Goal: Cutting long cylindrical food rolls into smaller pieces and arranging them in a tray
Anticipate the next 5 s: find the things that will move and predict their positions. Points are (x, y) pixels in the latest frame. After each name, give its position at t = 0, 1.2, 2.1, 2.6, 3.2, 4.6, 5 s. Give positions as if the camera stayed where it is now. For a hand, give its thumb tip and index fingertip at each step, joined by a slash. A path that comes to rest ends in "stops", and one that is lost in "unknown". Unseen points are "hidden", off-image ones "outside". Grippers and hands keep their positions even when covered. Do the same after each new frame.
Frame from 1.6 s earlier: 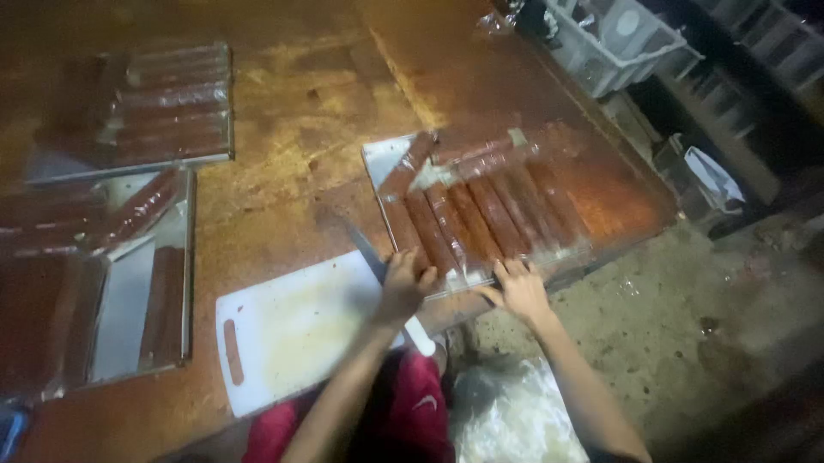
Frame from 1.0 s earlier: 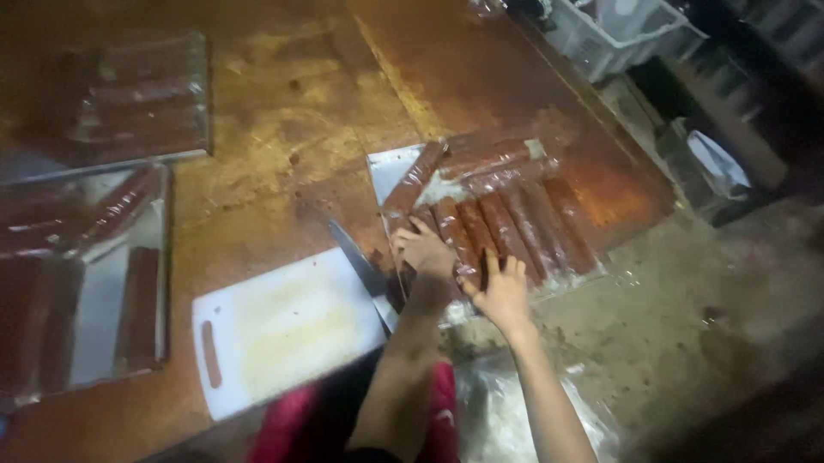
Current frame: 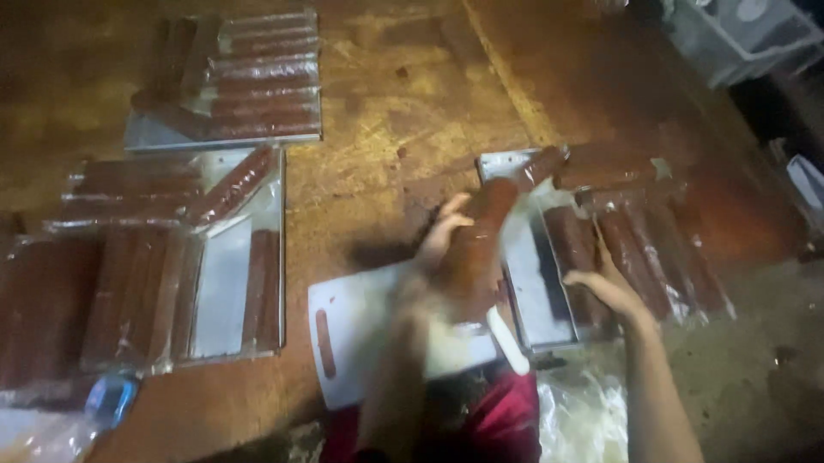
white-handled knife: (493, 315) (493, 315) (493, 315) (493, 315) (493, 315) (493, 315) (485, 291)
pair of wrapped brown rolls: (474, 247) (377, 159) stops
pair of wrapped brown rolls: (579, 264) (321, 168) stops
bunch of wrapped brown rolls: (640, 260) (633, 249) (348, 242) (271, 156) (259, 147) stops
long brown cake roll: (676, 255) (676, 255) (678, 251) (653, 255) (438, 349) (395, 304) (407, 315)
clear plastic wrapper: (676, 255) (676, 255) (678, 251) (653, 255) (438, 337) hidden hidden
left hand: (467, 233)/(480, 226) (418, 345)/(423, 332) (348, 225)/(340, 211) (278, 168)/(253, 128) (434, 311)/(418, 281) (403, 333)/(387, 289) (426, 330)/(416, 290)
right hand: (552, 275)/(594, 235) (597, 289)/(664, 262) (633, 273)/(660, 254) (635, 282)/(661, 270) (426, 343)/(445, 314) unknown

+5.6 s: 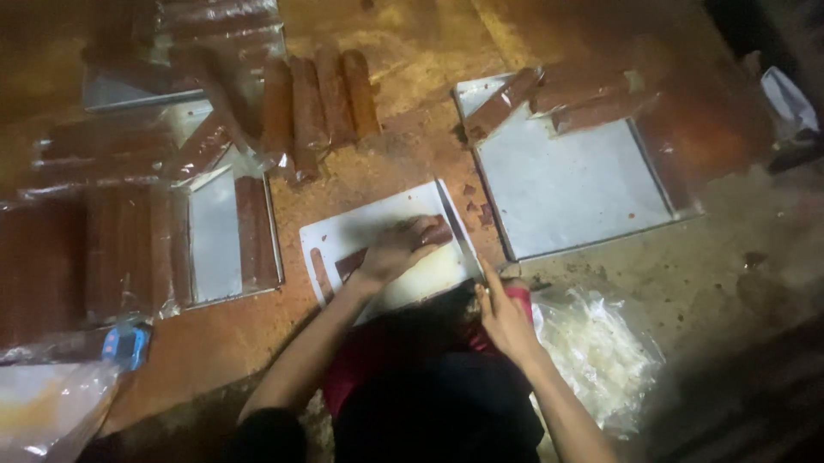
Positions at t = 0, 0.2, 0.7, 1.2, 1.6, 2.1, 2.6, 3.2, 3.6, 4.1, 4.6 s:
white-handled knife: (466, 239) (454, 252) (441, 226) (458, 276) (463, 278) (422, 218) (449, 292) (417, 243) (420, 262) (430, 287) (392, 211)
left hand: (438, 247)/(436, 226) (437, 244)/(434, 226) (437, 244)/(436, 229) (433, 238)/(430, 220) (424, 251)/(420, 231) (427, 247)/(422, 229) (422, 252)/(422, 228) (412, 253)/(413, 233) (417, 251)/(413, 233) (403, 260)/(402, 238) (406, 259)/(405, 241)
right hand: (476, 286)/(479, 259) (469, 307)/(467, 269) (449, 282)/(450, 247) (470, 335)/(469, 295) (477, 341)/(473, 298) (437, 275)/(429, 237) (465, 358)/(463, 316) (433, 302)/(431, 260) (437, 322)/(433, 283) (449, 353)/(447, 305) (405, 270)/(402, 233)

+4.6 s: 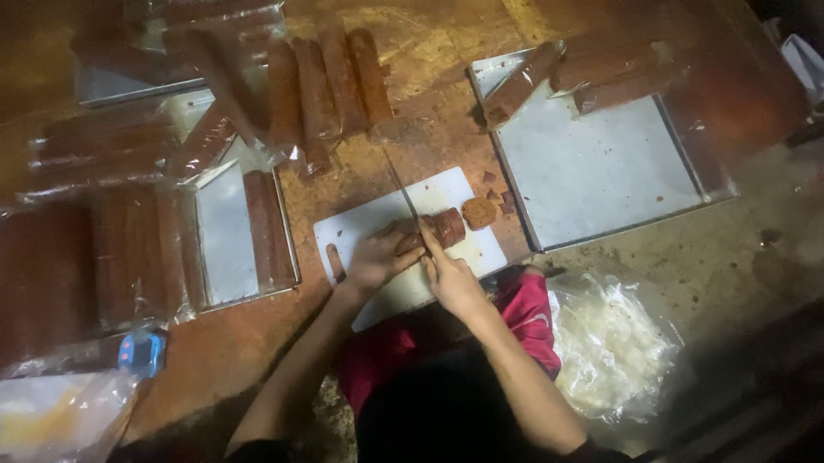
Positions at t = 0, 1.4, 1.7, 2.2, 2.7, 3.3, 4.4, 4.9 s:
white-handled knife: (411, 206) (413, 249) (448, 320) (408, 268) (425, 317) (381, 256) (358, 249) (419, 312)
left hand: (424, 254)/(422, 235) (412, 258)/(407, 237) (410, 271)/(407, 238) (402, 269)/(399, 246) (400, 269)/(395, 244) (392, 273)/(387, 253) (377, 281)/(372, 265) (379, 283)/(361, 244)
right hand: (425, 266)/(420, 228) (430, 310)/(425, 267) (474, 386)/(465, 335) (429, 325)/(423, 279) (452, 377)/(437, 328) (406, 308)/(395, 270) (383, 301)/(374, 265) (449, 371)/(437, 321)

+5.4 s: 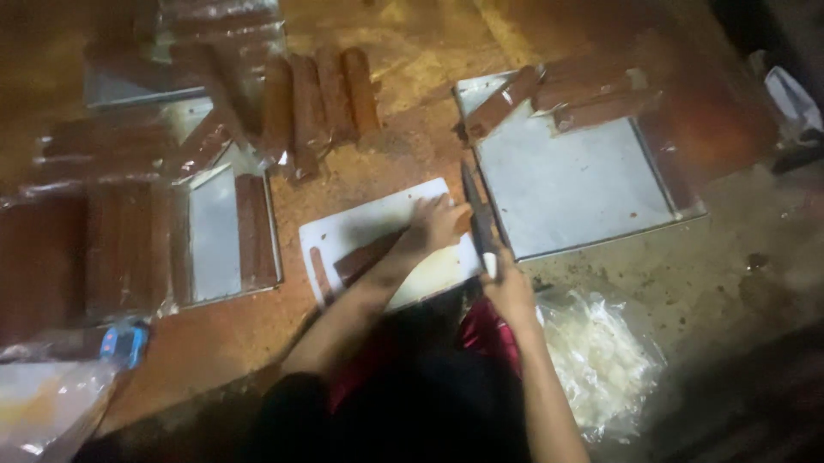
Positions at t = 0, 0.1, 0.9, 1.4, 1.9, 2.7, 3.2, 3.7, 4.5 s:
white-handled knife: (482, 231) (475, 211) (484, 208) (484, 208) (484, 208) (484, 208) (484, 208) (484, 208) (473, 220)
long brown cake roll: (397, 248) (394, 247) (431, 240) (564, 230) stops
long brown cake roll: (502, 103) (502, 103) (502, 103) (502, 103) (501, 101) (357, 261) (369, 257) (370, 251) (394, 248)
clear plastic wrapper: (502, 103) (502, 103) (502, 103) (502, 103) (501, 101) (407, 252) (611, 347) hidden hidden
left hand: (461, 237)/(467, 210) (454, 240)/(458, 212) (423, 269)/(398, 234) (526, 238)/(511, 213) (492, 132)/(482, 95) (364, 257)/(327, 251) (379, 269)/(371, 229) (387, 265)/(371, 229) (430, 246)/(424, 213)
right hand: (482, 273)/(491, 239) (478, 264)/(480, 231) (474, 247)/(467, 207) (593, 241)/(590, 205) (611, 276)/(622, 247) (442, 229)/(427, 231) (646, 395)/(639, 388) (559, 363)/(581, 362) (478, 261)/(489, 233)

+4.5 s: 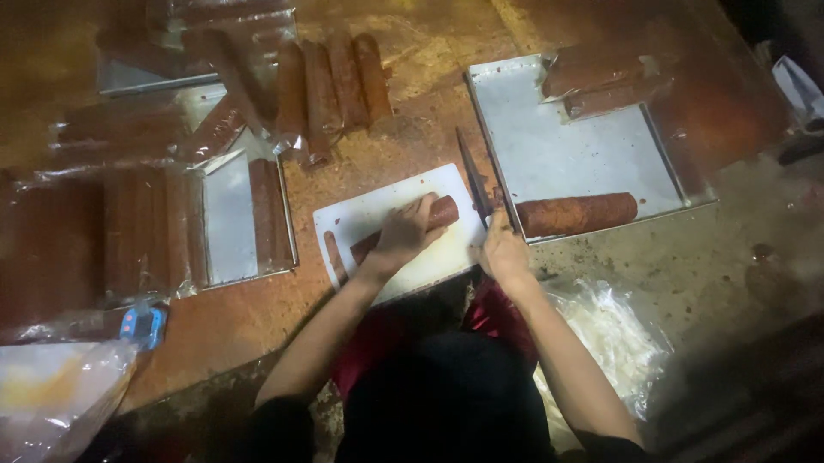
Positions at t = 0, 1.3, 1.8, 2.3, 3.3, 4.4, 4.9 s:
white-handled knife: (483, 203) (468, 249) (462, 252) (421, 190) (410, 184) (409, 209) (440, 284)
left hand: (440, 230)/(433, 198) (439, 225)/(434, 208) (430, 231)/(422, 216) (434, 226)/(430, 211) (420, 232)/(418, 213) (410, 240)/(410, 224) (414, 241)/(410, 228)
right hand: (486, 246)/(497, 218) (477, 315)/(476, 277) (480, 321)/(476, 281) (440, 259)/(434, 225) (427, 242)/(423, 210) (424, 272)/(422, 233) (466, 347)/(461, 307)

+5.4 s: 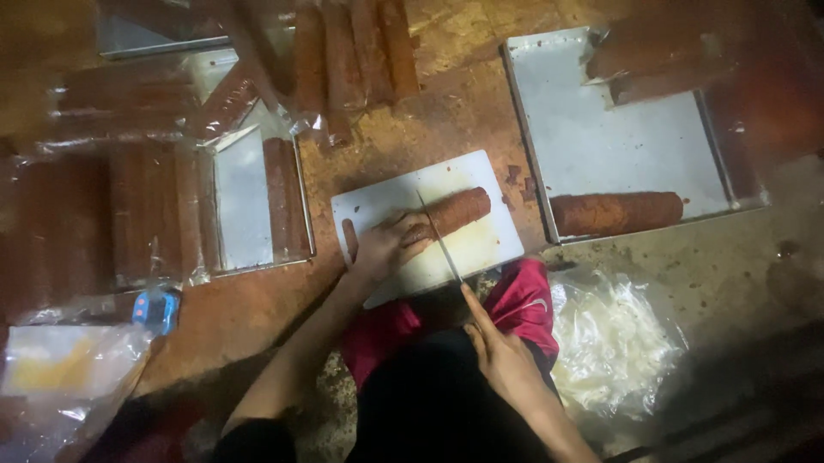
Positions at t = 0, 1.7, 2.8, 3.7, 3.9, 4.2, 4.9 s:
white-handled knife: (453, 266) (451, 303) (449, 310) (418, 292) (449, 299) (506, 207) (483, 163)
long brown cake roll: (430, 223) (428, 230) (431, 226) (429, 227) (429, 231) (437, 223) (552, 166)
left hand: (426, 245)/(426, 223) (416, 259)/(415, 234) (398, 263)/(394, 232) (395, 259)/(386, 240) (386, 263)/(374, 227) (419, 266)/(401, 219) (537, 212)/(525, 182)
right hand: (464, 328)/(464, 281) (468, 368)/(465, 324) (467, 371)/(461, 323) (443, 348)/(430, 308) (471, 355)/(463, 311) (510, 251)/(513, 232) (571, 186)/(575, 134)

